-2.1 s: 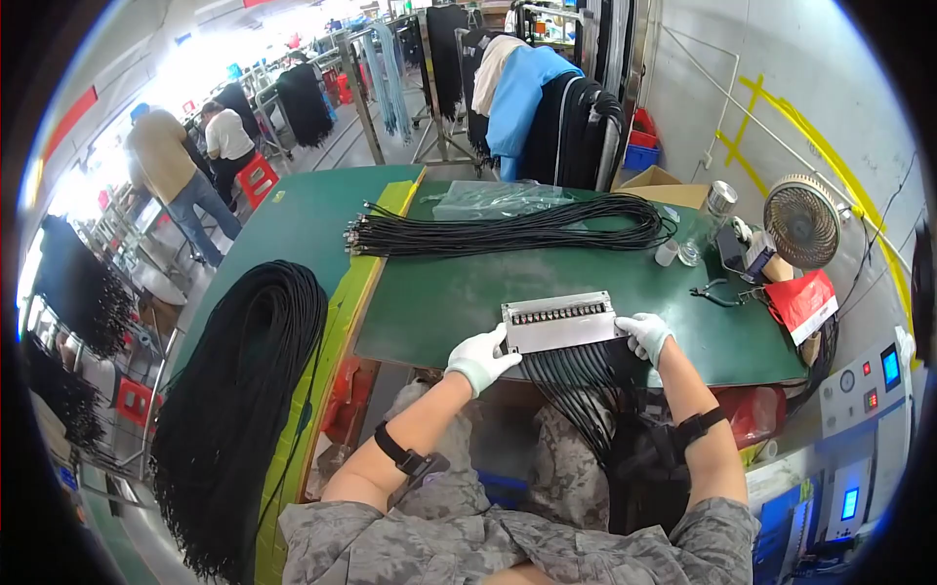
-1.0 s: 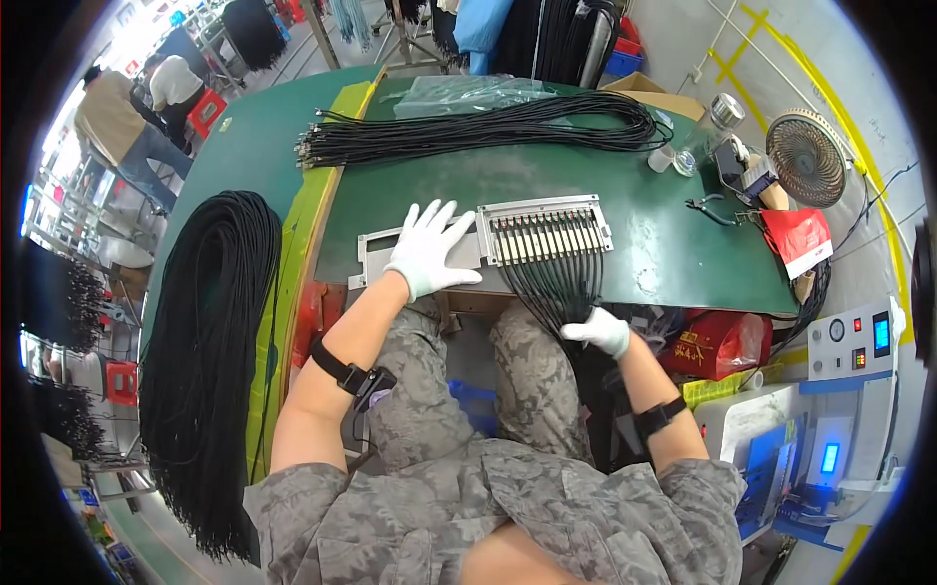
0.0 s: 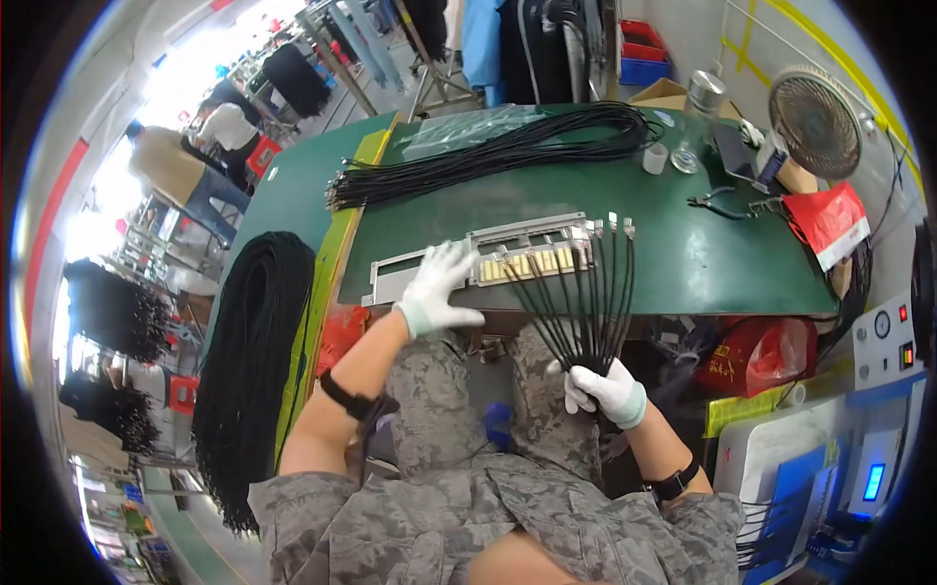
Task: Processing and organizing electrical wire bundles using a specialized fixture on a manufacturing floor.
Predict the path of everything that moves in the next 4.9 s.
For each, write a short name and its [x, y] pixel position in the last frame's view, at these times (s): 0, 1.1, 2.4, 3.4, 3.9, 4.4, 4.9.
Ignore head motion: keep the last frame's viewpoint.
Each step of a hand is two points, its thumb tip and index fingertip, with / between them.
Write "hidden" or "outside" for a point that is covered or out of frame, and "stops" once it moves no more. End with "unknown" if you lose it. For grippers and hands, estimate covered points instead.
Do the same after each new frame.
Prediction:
bundle of black cables: [590, 373] [518, 287] hidden hidden hidden hidden hidden
left hand: [477, 320]/[475, 251] [311, 192]/[326, 191] [397, 340]/[389, 332] [276, 254]/[278, 260] [286, 270]/[280, 272] [297, 256]/[278, 263] [270, 257]/[274, 255]
right hand: [576, 366]/[555, 368] [666, 325]/[666, 308] [522, 255]/[511, 217] [522, 240]/[514, 217] stops

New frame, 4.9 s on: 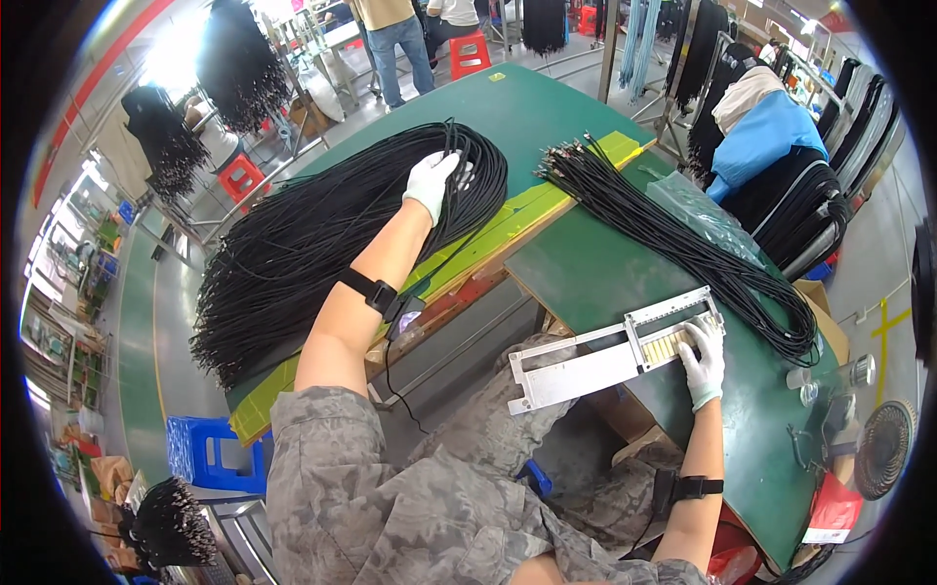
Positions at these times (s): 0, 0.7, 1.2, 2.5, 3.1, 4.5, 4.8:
hinged metal cable fixture: [632, 348] [631, 347] [630, 347] [605, 352] stops
looped bundle of black cables: [444, 149] [438, 148] [438, 149] [395, 144] [379, 136] [704, 389] [727, 428]
left hand: [456, 158]/[460, 159] [450, 159]/[451, 151] [455, 162]/[449, 153] [420, 147]/[423, 160] [367, 192]/[364, 175] [557, 250]/[576, 248] [655, 354]/[658, 354]
right hand: [680, 348]/[688, 328] [679, 347]/[686, 325] [679, 345]/[686, 324] [637, 252]/[627, 237] [402, 100]/[398, 115] [808, 465]/[815, 456] [797, 455]/[809, 450]

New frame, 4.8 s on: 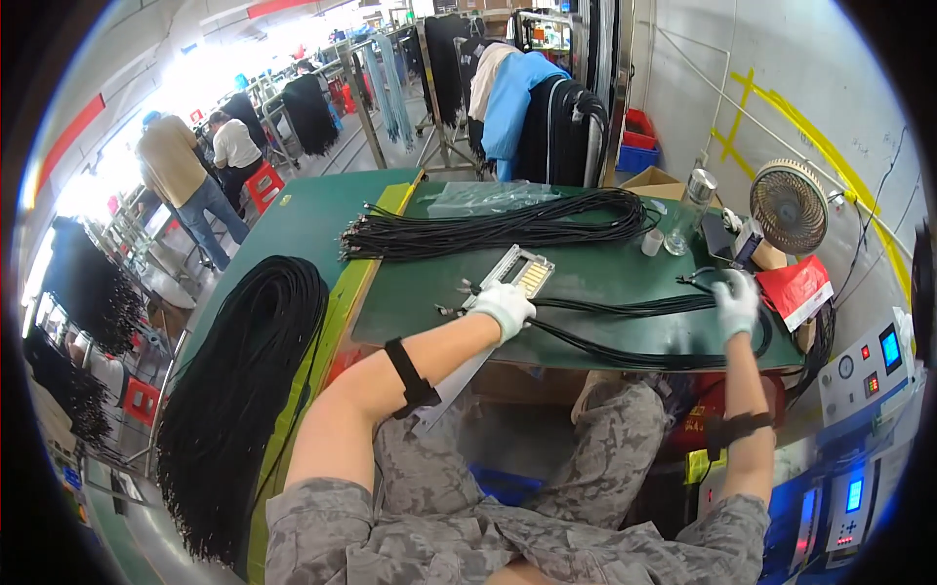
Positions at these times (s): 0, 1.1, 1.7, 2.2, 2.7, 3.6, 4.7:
hinged metal cable fixture: [511, 278] [486, 326] [497, 340] stops
left hand: [521, 321]/[524, 319] [455, 350]/[451, 316] [478, 385]/[461, 346] [470, 326]/[450, 296] [484, 317]/[468, 286] [472, 310]/[462, 288] [489, 341]/[486, 337]
right hand: [716, 290]/[724, 277] [572, 320]/[562, 311] [573, 330]/[571, 309] [577, 305]/[580, 299] [541, 339]/[541, 318] [548, 301]/[549, 289] [499, 347]/[502, 337]

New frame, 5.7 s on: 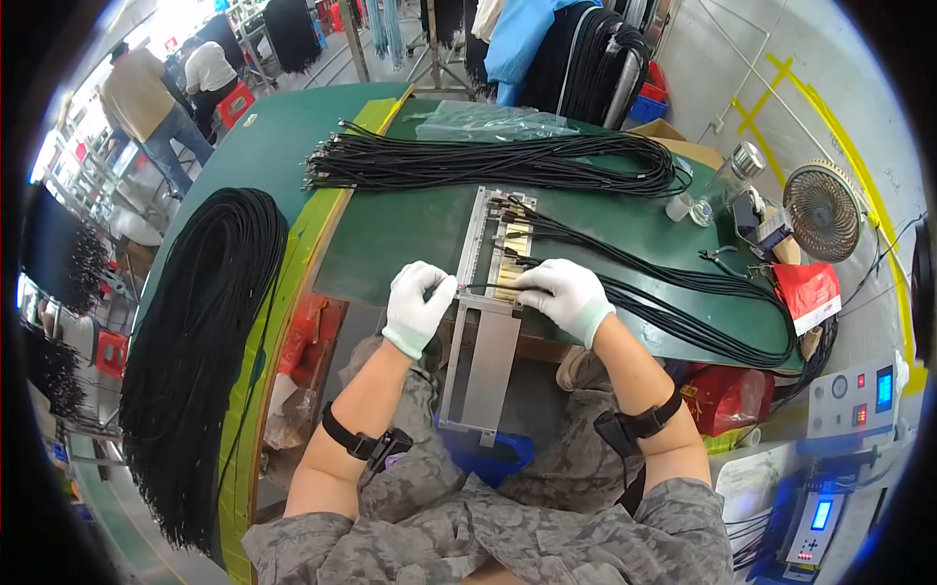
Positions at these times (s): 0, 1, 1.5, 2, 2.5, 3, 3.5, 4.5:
left hand: [448, 279]/[441, 288] [461, 274]/[465, 264] [508, 311]/[509, 288] [494, 273]/[486, 272] [462, 260]/[457, 262] [451, 260]/[451, 258] [505, 294]/[502, 274] [483, 262]/[474, 260]
right hand: [520, 297]/[522, 285] [536, 279]/[539, 274] [546, 259]/[554, 249] [521, 276]/[523, 267] [540, 276]/[540, 269] [549, 280]/[554, 277] [542, 281]/[548, 276] [522, 275]/[524, 267]

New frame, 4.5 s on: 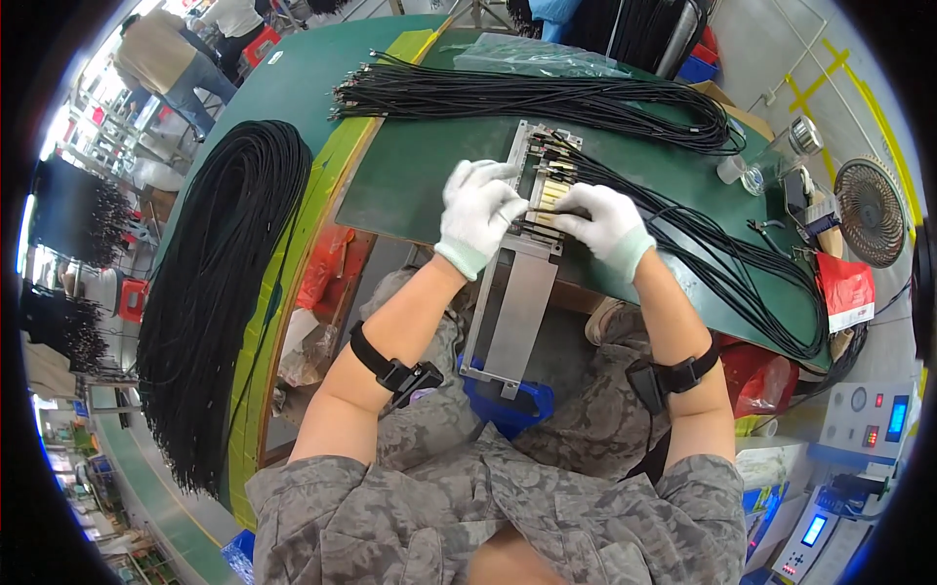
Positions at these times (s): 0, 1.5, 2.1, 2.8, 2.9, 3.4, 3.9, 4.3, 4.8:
left hand: [521, 202]/[511, 199] [527, 200]/[516, 196] [533, 207]/[531, 208] [516, 190]/[517, 199] [504, 187]/[503, 191] [500, 188]/[497, 185] [545, 229]/[547, 211] [542, 228]/[546, 213] [537, 199]/[528, 197]
right hand: [561, 219]/[564, 211] [584, 205]/[590, 196] [543, 220]/[545, 205] [570, 211]/[571, 204] [578, 208]/[575, 198] [581, 211]/[584, 206] [579, 203]/[581, 199] [589, 195]/[591, 190] [554, 209]/[553, 202]

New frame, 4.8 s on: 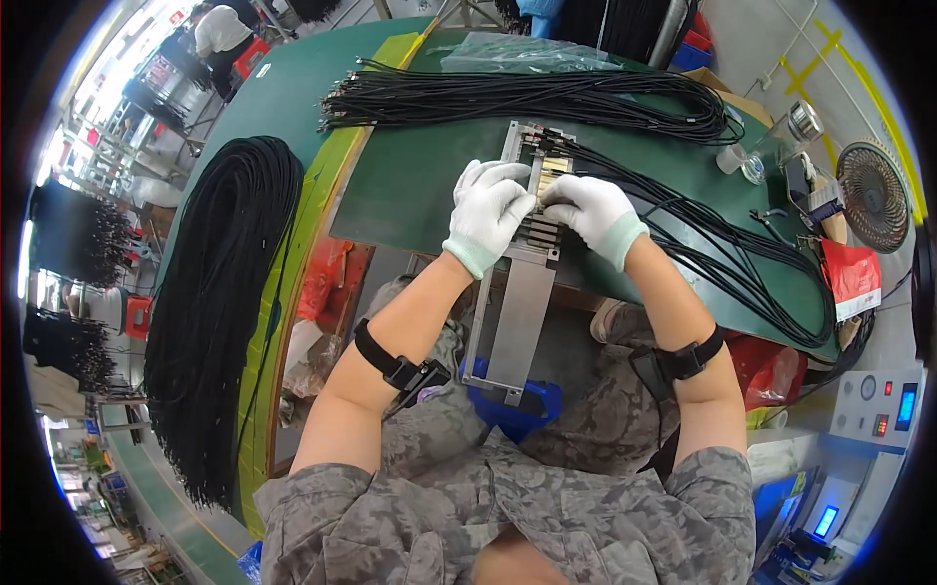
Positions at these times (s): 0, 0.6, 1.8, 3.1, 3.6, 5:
left hand: [532, 202]/[523, 200] [494, 179]/[489, 177] [513, 194]/[516, 182] [506, 178]/[499, 182] [493, 181]/[494, 177] [535, 225]/[539, 209]
right hand: [551, 211]/[549, 204] [581, 212]/[582, 204] [587, 210]/[589, 206] [587, 197]/[589, 187] [581, 202]/[583, 197] [592, 176]/[597, 171]

